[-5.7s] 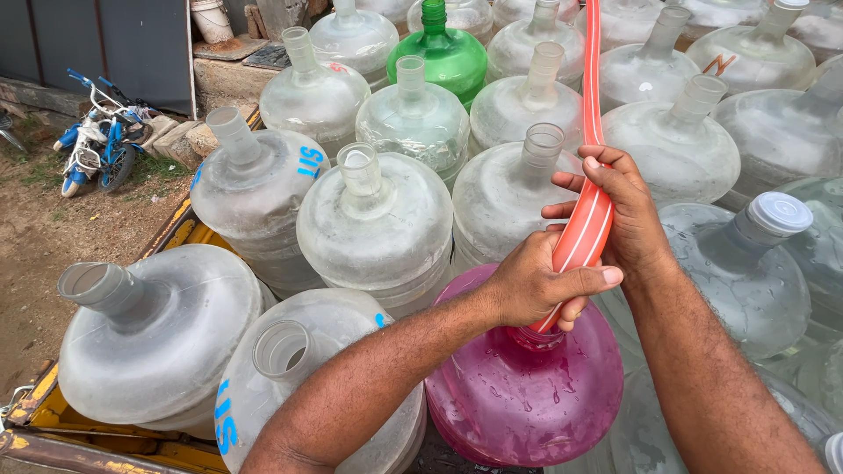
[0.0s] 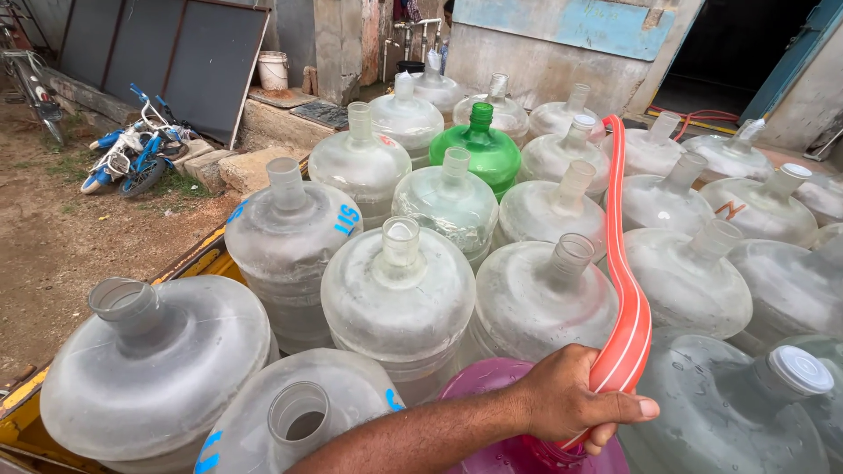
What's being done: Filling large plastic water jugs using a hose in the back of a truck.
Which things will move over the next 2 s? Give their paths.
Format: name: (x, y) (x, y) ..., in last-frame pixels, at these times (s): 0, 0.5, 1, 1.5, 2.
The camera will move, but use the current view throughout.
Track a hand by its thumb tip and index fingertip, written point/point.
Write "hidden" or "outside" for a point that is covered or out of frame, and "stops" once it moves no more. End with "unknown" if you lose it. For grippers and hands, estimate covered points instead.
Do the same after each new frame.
orange hose with white stripes: (630, 323) (614, 323) (620, 322) (609, 325) (617, 325)
left hand: (649, 411)/(598, 423) (638, 408)/(597, 416) (639, 406)/(598, 415) (630, 403)/(599, 408) (637, 414)/(603, 415)

